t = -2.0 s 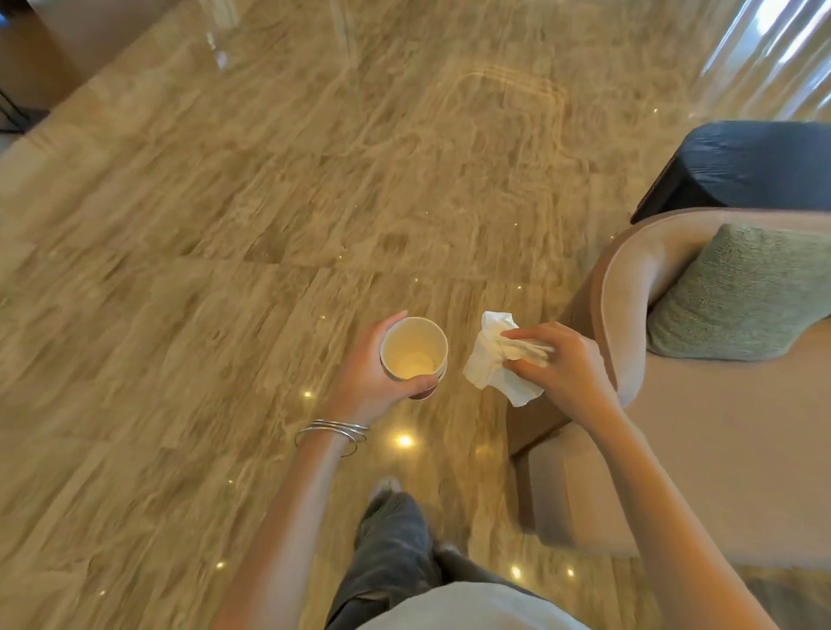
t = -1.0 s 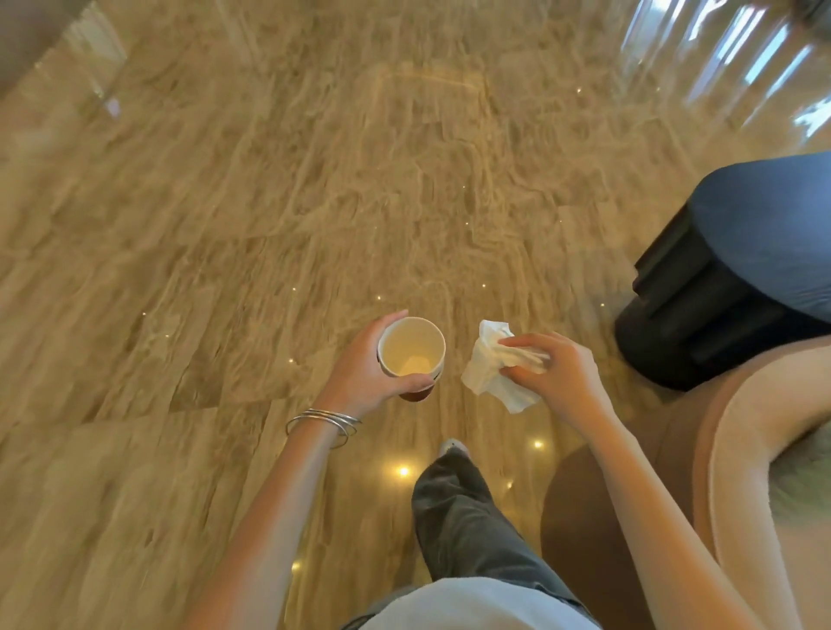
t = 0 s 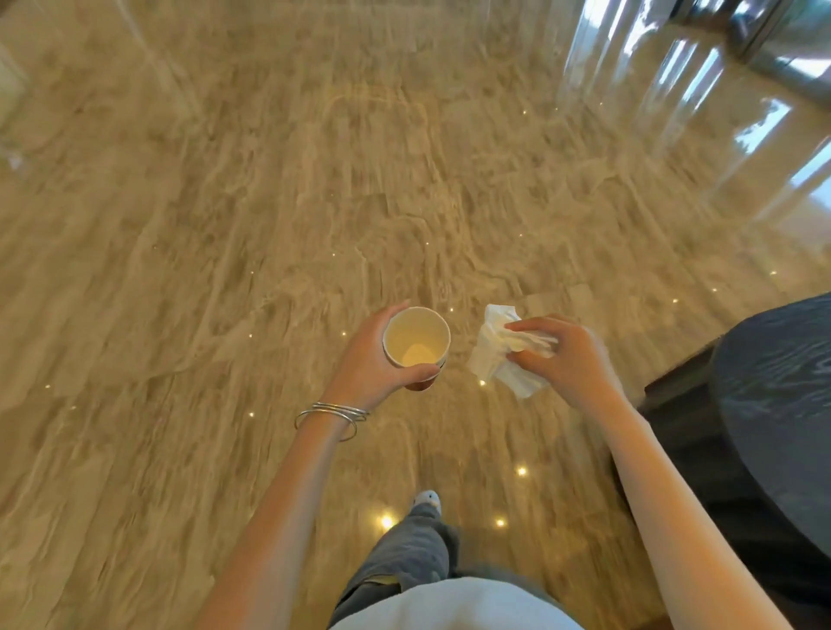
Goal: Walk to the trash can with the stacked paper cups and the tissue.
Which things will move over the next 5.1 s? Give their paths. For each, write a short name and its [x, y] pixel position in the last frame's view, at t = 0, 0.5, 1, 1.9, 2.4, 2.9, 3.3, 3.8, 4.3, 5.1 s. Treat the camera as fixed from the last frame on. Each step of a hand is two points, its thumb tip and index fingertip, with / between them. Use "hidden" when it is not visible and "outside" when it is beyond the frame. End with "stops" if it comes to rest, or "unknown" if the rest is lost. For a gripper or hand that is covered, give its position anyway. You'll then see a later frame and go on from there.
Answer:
stack of red paper cups: [417, 343] [422, 189] [436, 72] outside outside outside outside outside outside outside
crumpled white tissue: [506, 349] [488, 192] [488, 72] outside outside outside outside outside outside outside
left hand: [439, 369]/[413, 303] [438, 201]/[419, 164] [449, 80]/[430, 54] outside outside outside outside outside outside outside
right hand: [504, 352]/[505, 330] [485, 197]/[485, 181] [489, 74]/[488, 63] outside outside outside outside outside outside outside

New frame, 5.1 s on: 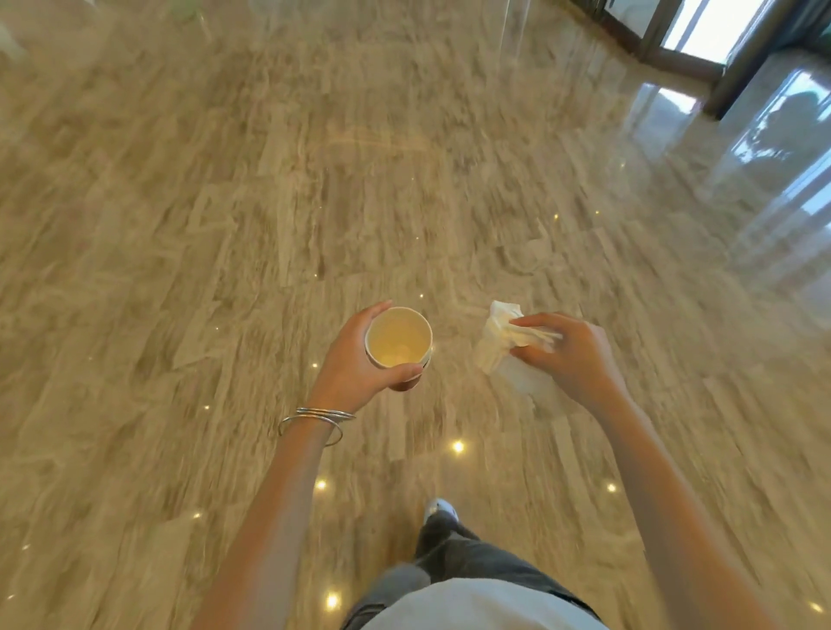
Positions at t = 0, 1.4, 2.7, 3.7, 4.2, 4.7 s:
stack of red paper cups: [399, 343] [434, 11] outside outside outside outside
crumpled white tissue: [513, 346] [483, 8] outside outside outside outside
left hand: [421, 369]/[391, 302] [444, 16]/outside outside outside outside outside
right hand: [511, 348]/[511, 324] [483, 9]/outside outside outside outside outside

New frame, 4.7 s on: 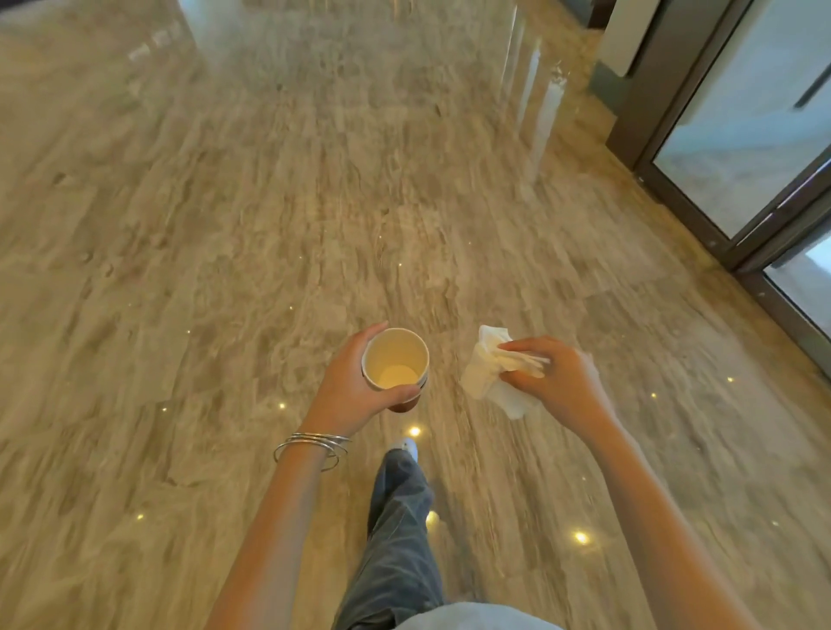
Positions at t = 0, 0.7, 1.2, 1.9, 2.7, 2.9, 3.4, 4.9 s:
stack of red paper cups: [396, 365] [406, 121] [434, 41] outside outside outside outside outside
crumpled white tissue: [499, 370] [470, 128] [481, 41] outside outside outside outside outside
left hand: [419, 388]/[388, 322] [418, 131]/[404, 100] [444, 48]/[433, 25] outside outside outside outside outside
right hand: [501, 367]/[498, 347] [469, 128]/[469, 116] [481, 39]/[482, 33] outside outside outside outside outside

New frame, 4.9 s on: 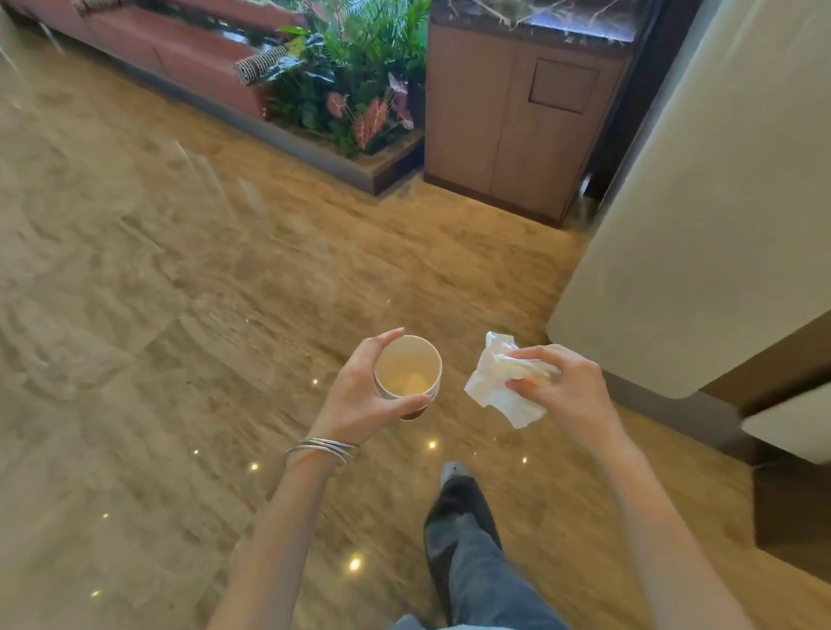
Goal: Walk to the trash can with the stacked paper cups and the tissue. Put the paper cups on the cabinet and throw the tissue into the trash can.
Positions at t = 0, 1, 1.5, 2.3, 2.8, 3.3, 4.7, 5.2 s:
stack of red paper cups: [408, 372] [461, 97] [488, 64] [538, 9] outside outside stops
crumpled white tissue: [504, 379] [507, 80] [525, 54] [571, 5] outside outside [568, 21] [558, 71]
left hand: [430, 401]/[407, 328] [469, 81]/[465, 52] [494, 46]/[494, 23] outside outside outside [545, 19]/[549, 8] [539, 58]/[548, 42]
right hand: [504, 382]/[507, 355] [507, 84]/[511, 68] [524, 52]/[530, 46] [573, 1]/outside outside outside [569, 18]/[570, 18] [559, 69]/[561, 68]

